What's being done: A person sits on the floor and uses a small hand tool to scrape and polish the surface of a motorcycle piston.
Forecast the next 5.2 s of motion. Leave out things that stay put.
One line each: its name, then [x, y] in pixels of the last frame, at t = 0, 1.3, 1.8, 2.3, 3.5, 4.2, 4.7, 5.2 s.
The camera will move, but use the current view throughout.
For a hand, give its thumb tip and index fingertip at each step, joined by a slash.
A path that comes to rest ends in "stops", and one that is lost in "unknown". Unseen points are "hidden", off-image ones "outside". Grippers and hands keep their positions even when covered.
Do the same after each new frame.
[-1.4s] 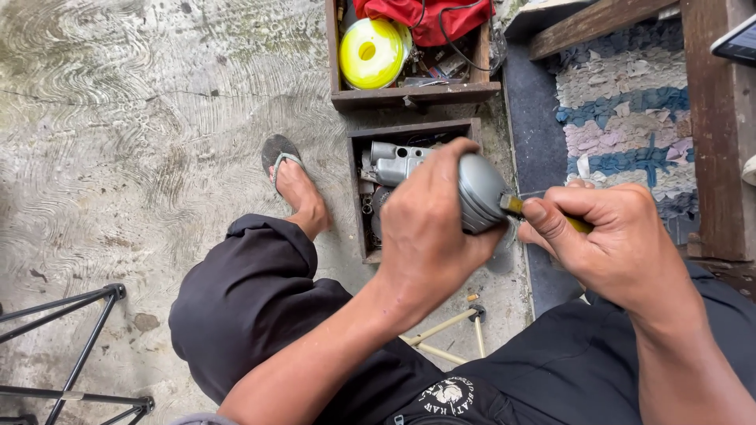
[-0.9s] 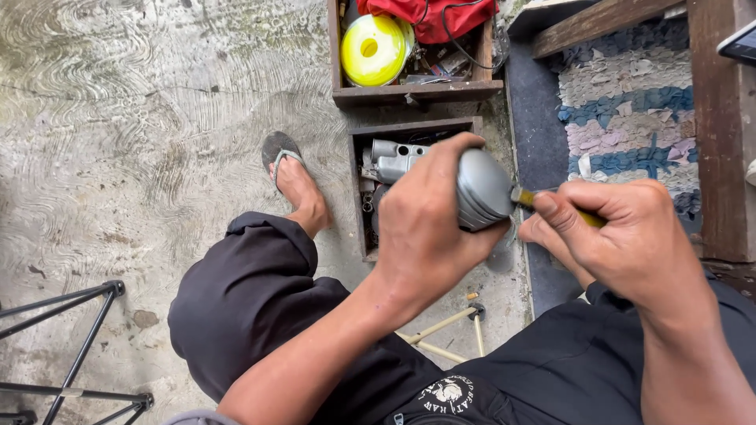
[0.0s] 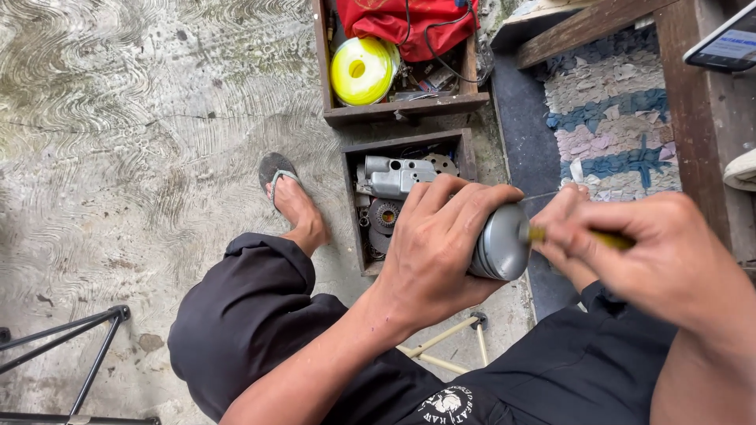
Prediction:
silver motorcycle piston: [502, 242] outside outside outside outside outside outside outside
yellow scraper blade: [585, 238] [538, 424] outside outside outside outside outside outside
left hand: [510, 260]/[516, 193] outside/[477, 417] outside outside outside outside outside outside
right hand: [560, 240]/[557, 239] [520, 414]/outside outside outside outside outside outside outside

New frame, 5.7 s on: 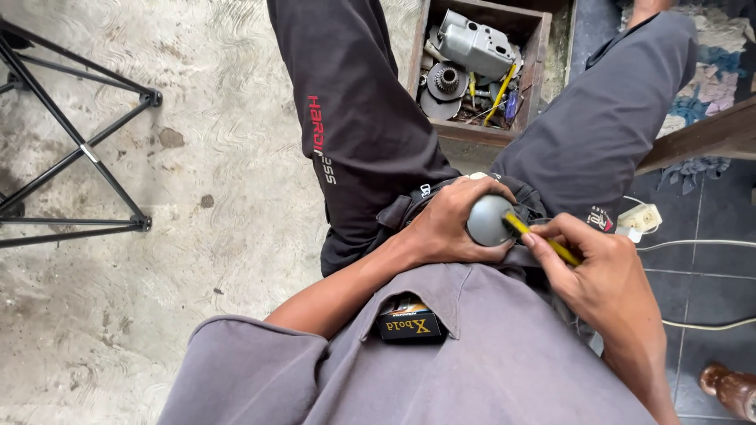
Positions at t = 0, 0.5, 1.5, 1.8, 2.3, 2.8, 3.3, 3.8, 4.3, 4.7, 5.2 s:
silver motorcycle piston: [491, 220] [501, 218] [498, 227] [497, 227] [497, 224] [505, 234] [505, 230] [498, 238] [503, 239] [503, 239] [496, 229]
yellow scraper blade: [552, 246] [563, 228] [611, 209] [615, 198] [600, 173] [599, 176] [602, 182] [600, 191] [603, 182] [604, 184] [591, 193]
left hand: [503, 241]/[509, 197] [515, 243]/[520, 194] [520, 229]/[528, 214] [528, 228]/[529, 210] [514, 259]/[524, 164] [520, 271]/[529, 171] [521, 271]/[530, 171] [517, 290]/[534, 179] [531, 412]/[591, 391] [504, 311]/[528, 213] [509, 262]/[529, 194]
right hand: [532, 237]/[536, 235] [543, 225]/[549, 224] [617, 243]/[670, 210] [559, 207]/[557, 185] [530, 202]/[559, 165] [532, 205]/[551, 177] [543, 207]/[554, 191] [541, 210]/[550, 198] [548, 204]/[555, 190] [547, 204]/[558, 185] [526, 219]/[563, 187]

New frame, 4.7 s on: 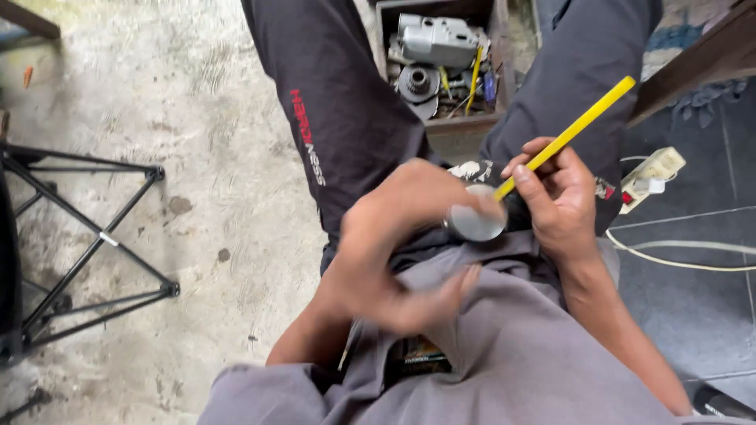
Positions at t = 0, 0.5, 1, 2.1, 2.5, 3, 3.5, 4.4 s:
silver motorcycle piston: [477, 214] [474, 206] [479, 210] [480, 212] [478, 211] [477, 209] [483, 208] [498, 221]
yellow scraper blade: [565, 138] [554, 150] [574, 144] [556, 172] [564, 151] [576, 154] [564, 158] [545, 152]
left hand: [482, 276]/[474, 176] [495, 236]/[494, 165] [502, 236]/[499, 181] [500, 240]/[500, 182] [506, 228]/[506, 191] [506, 223]/[502, 191] [507, 236]/[492, 147] [513, 257]/[509, 195]
right hand: [517, 171]/[524, 151] [501, 190]/[527, 151] [515, 180]/[538, 158] [506, 207]/[524, 188] [512, 192]/[528, 179] [548, 169]/[537, 162] [522, 172]/[532, 153] [514, 166]/[522, 151]

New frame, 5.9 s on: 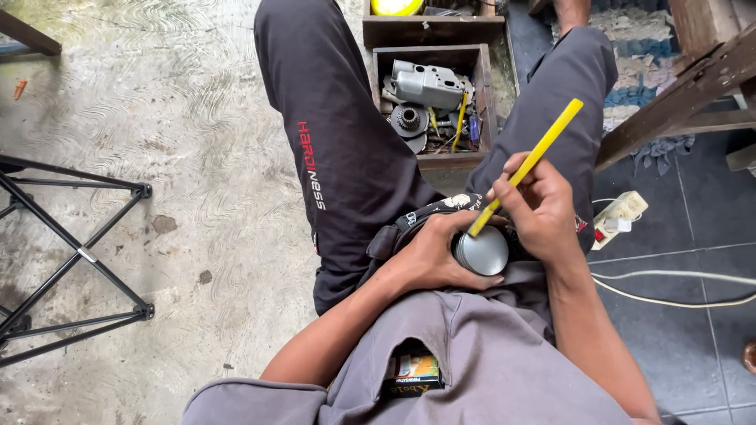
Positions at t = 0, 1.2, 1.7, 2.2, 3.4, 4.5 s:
silver motorcycle piston: [482, 250] [482, 243] [484, 233] stops
yellow scraper blade: [527, 165] [523, 188] [543, 195] [551, 188] [559, 182] [549, 182]
left hand: [496, 284]/[493, 235] [495, 280]/[493, 230] [499, 267]/[491, 189] [504, 255]/[501, 208] [501, 253]/[499, 209] [503, 259]/[499, 215]
right hand: [494, 191]/[499, 175] [493, 212]/[501, 195] [512, 208]/[522, 197] [519, 200]/[524, 192] [536, 196]/[537, 186] [526, 197]/[527, 187]

